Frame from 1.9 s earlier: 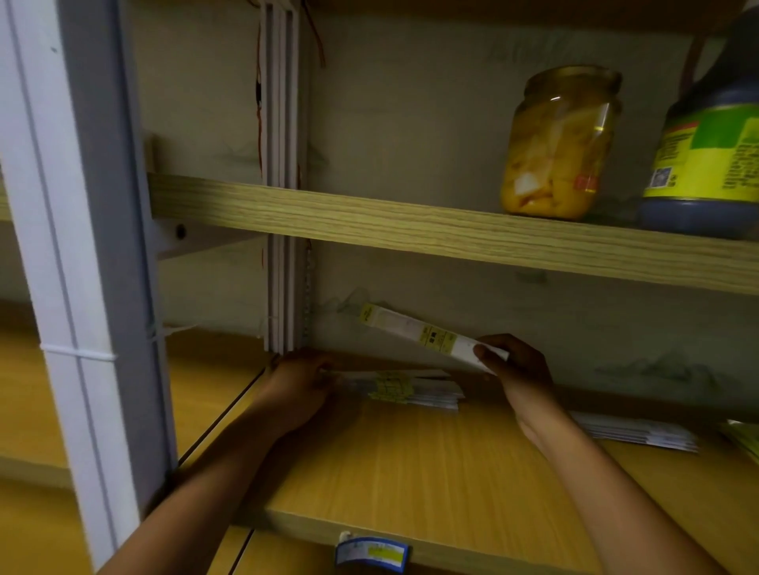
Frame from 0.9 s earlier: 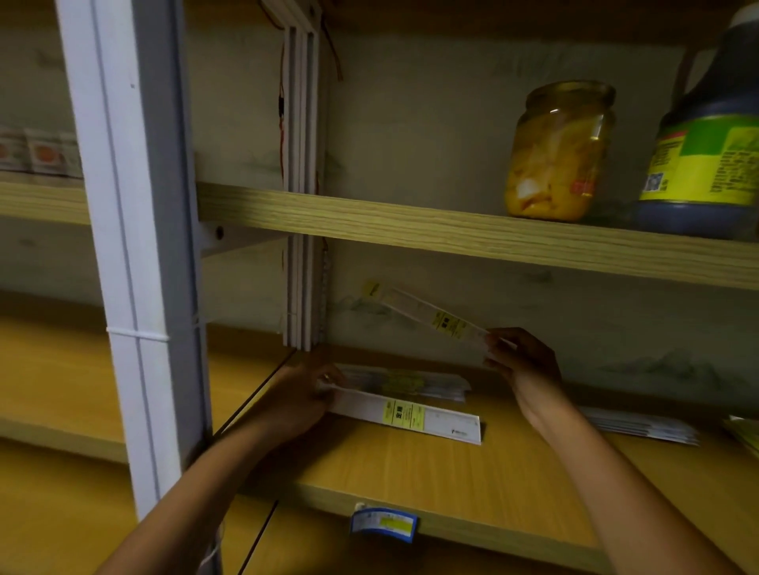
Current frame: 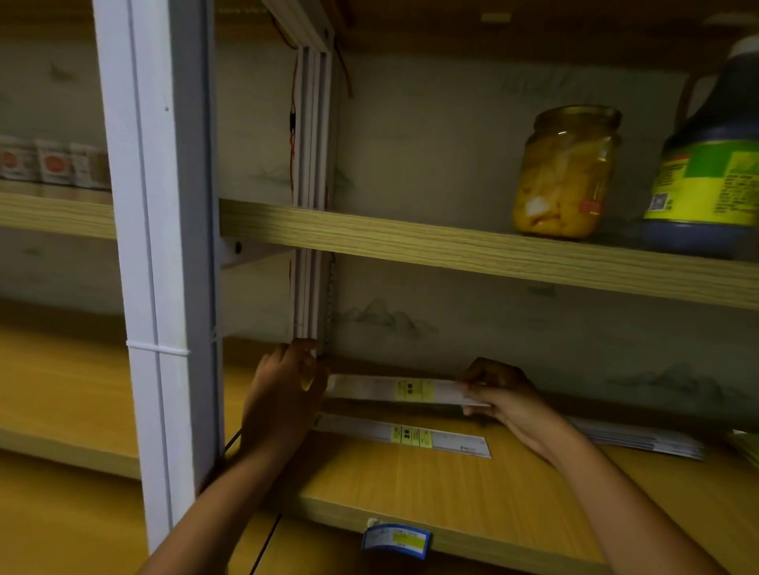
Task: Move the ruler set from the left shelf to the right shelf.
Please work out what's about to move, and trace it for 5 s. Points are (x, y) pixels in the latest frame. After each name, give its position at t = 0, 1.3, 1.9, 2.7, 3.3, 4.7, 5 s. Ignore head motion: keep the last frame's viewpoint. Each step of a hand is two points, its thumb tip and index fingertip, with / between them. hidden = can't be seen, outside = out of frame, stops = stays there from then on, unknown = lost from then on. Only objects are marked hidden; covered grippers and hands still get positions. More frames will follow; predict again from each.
clear packaged ruler with yellow label: (406, 390) (398, 430) (398, 430) (398, 430) (398, 430) hidden hidden
clear packaged ruler with yellow label: hidden (404, 386) (404, 386) (393, 368) (395, 329) (407, 420) (406, 427)
clear packaged ruler with yellow label: hidden hidden hidden (406, 388) (406, 388) (452, 332) (441, 339)
left hand: (320, 369)/(315, 350) (367, 381)/(358, 365) (358, 368)/(362, 364) (361, 364)/(364, 354) (354, 337)/(359, 328) (358, 396)/(368, 394) (362, 400)/(365, 391)
right hand: (457, 390)/(459, 386) (468, 381)/(471, 377) (489, 378)/(482, 365) (487, 387)/(481, 372) (462, 388)/(459, 383) (505, 353)/(503, 348) (499, 356)/(498, 356)

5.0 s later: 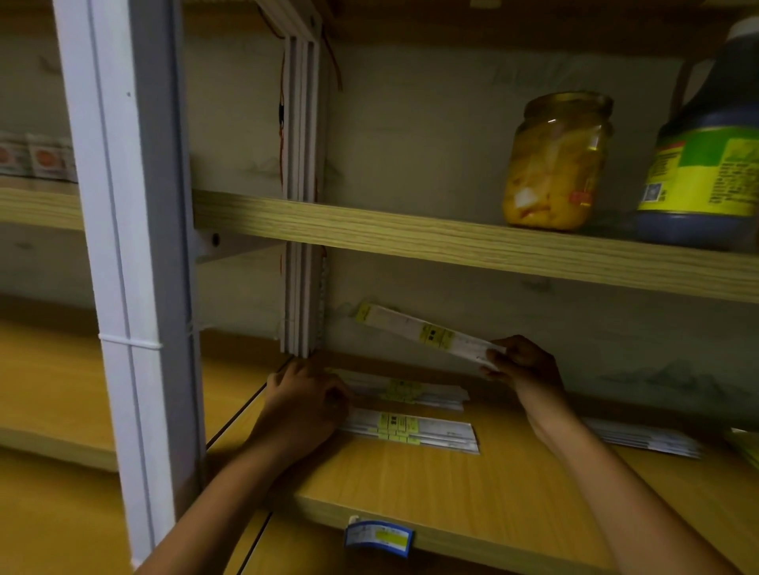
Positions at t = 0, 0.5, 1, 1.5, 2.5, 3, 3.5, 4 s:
clear packaged ruler with yellow label: (432, 336) (389, 389) (383, 408) (382, 422) stops
clear packaged ruler with yellow label: hidden hidden hidden (397, 388) (396, 370) (370, 313) (369, 310) (373, 299)
clear packaged ruler with yellow label: hidden hidden hidden hidden hidden (395, 389) (397, 382) (430, 335)
left hand: (348, 396)/(352, 388) (307, 363)/(308, 348) (316, 377)/(316, 358) (328, 373)/(331, 359) (355, 364)/(353, 355) (329, 325)/(327, 324) (327, 323)/(324, 321) (321, 313)/(329, 305)
right hand: (489, 352)/(488, 352) (450, 390)/(453, 385) (437, 415)/(432, 404) (439, 408)/(430, 401) (484, 374)/(479, 365) (455, 387)/(449, 378) (449, 393)/(451, 378) (490, 348)/(487, 335)

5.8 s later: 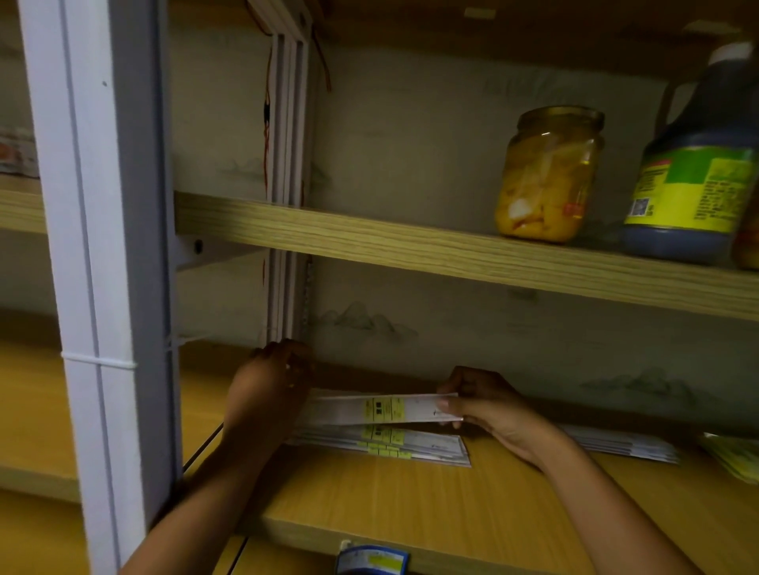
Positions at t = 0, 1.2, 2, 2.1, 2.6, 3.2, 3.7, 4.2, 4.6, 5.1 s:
clear packaged ruler with yellow label: (377, 410) (379, 433) (379, 433) (379, 433) (379, 433) (379, 433) hidden hidden hidden hidden
clear packaged ruler with yellow label: hidden (384, 400) (362, 322) (361, 319) (349, 304) (388, 371) (379, 426) (379, 432) (379, 432) hidden
clear packaged ruler with yellow label: hidden hidden (379, 402) (379, 402) (380, 388) (426, 331) (420, 335) (428, 342) (385, 383) (376, 422)
left hand: (305, 365)/(308, 354) (337, 390)/(331, 382) (316, 336)/(312, 332) (314, 334)/(309, 330) (301, 326)/(299, 324) (326, 361)/(331, 365) (322, 400)/(329, 404) (316, 394)/(316, 377) (310, 353)/(310, 346) (313, 356)/(315, 354)
right hand: (437, 403)/(441, 396) (474, 392)/(463, 385) (446, 399)/(440, 389) (440, 402)/(436, 396) (442, 390)/(445, 381) (486, 353)/(487, 341) (483, 356)/(484, 342) (488, 358)/(489, 348) (448, 385)/(452, 379) (427, 427)/(432, 421)

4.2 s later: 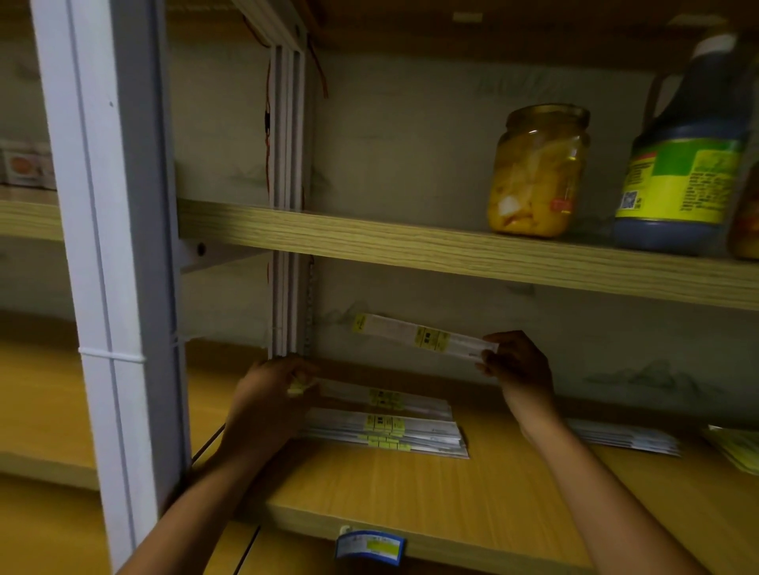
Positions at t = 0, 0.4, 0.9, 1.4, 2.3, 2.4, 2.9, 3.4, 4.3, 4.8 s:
clear packaged ruler with yellow label: (427, 338) (385, 378) (377, 416) (376, 420) (376, 420) (376, 420) (376, 420) (376, 420) (376, 420) hidden
clear packaged ruler with yellow label: (379, 396) (379, 396) (379, 396) (379, 396) (379, 396) (379, 396) (378, 387) (372, 344) (371, 319) (373, 403)
clear packaged ruler with yellow label: hidden hidden hidden hidden hidden hidden (383, 403) (383, 403) (411, 362) (422, 345)
left hand: (318, 388)/(318, 373) (312, 350)/(312, 343) (315, 352)/(316, 351) (318, 351)/(320, 352) (339, 385)/(340, 376) (337, 385)/(339, 375) (342, 386)/(345, 363) (339, 348)/(340, 343) (332, 328)/(335, 328) (337, 377)/(338, 386)
right hand: (486, 353)/(487, 343) (446, 379)/(450, 374) (426, 420)/(430, 415) (427, 418)/(414, 415) (465, 392)/(453, 380) (464, 391)/(453, 381) (467, 383)/(462, 372) (449, 396)/(449, 382) (461, 365)/(462, 361) (475, 352)/(475, 347)

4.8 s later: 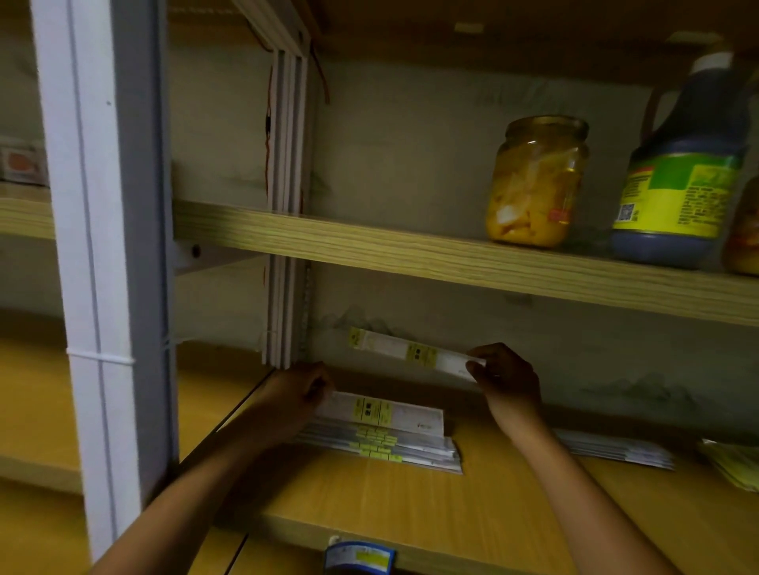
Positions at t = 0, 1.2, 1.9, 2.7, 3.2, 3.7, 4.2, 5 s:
clear packaged ruler with yellow label: (366, 410) (368, 428) hidden hidden hidden hidden hidden hidden
clear packaged ruler with yellow label: (417, 352) (382, 384) (359, 424) stops
short ruler in white packet: hidden hidden hidden (555, 436) (555, 436) (555, 436) (555, 429) (599, 373)
left hand: (331, 383)/(332, 392) (327, 356)/(333, 344) (323, 371)/(335, 360) (461, 401)/(471, 387) (543, 400)/(550, 392) (540, 399)/(552, 402) (539, 402)/(542, 394) (551, 431)/(527, 421)
right hand: (471, 361)/(471, 356) (445, 382)/(444, 374) (424, 426)/(425, 421) (603, 439)/(587, 416) (672, 434)/(656, 412) (656, 438)/(646, 429) (653, 447)/(658, 430) (681, 398)/(692, 393)

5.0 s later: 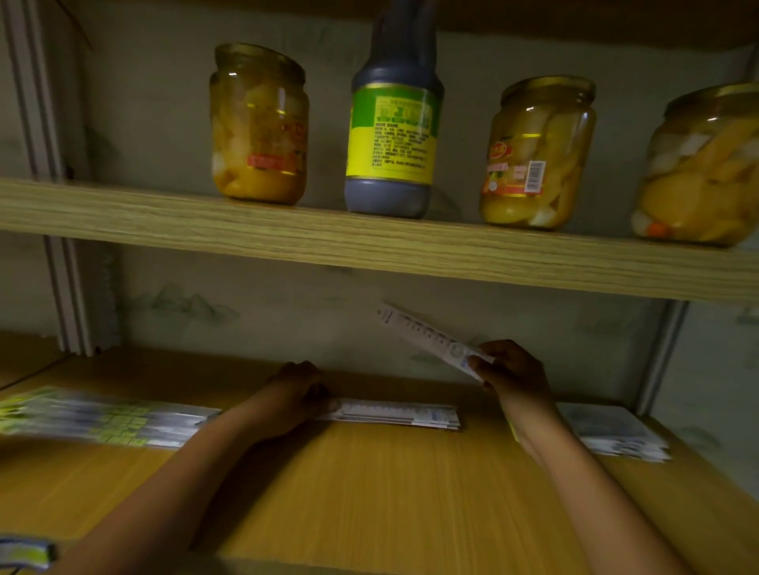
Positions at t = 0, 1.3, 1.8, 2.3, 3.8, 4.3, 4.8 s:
short ruler in white packet: (434, 340) (435, 339) (432, 338) (432, 343) (374, 449) (381, 451) (381, 451)
short ruler in white packet: (385, 410) (370, 382) (398, 417) (391, 455) (390, 466) hidden hidden
left hand: (339, 401)/(332, 393) (327, 375)/(332, 358) (332, 398)/(344, 387) (351, 451)/(345, 437) (301, 394)/(299, 381) (334, 401)/(334, 391) (348, 407)/(341, 392)
right hand: (470, 358)/(477, 353) (471, 355)/(475, 348) (471, 357)/(474, 349) (471, 359)/(475, 352) (424, 452)/(433, 443) (449, 406)/(448, 389) (459, 395)/(458, 379)

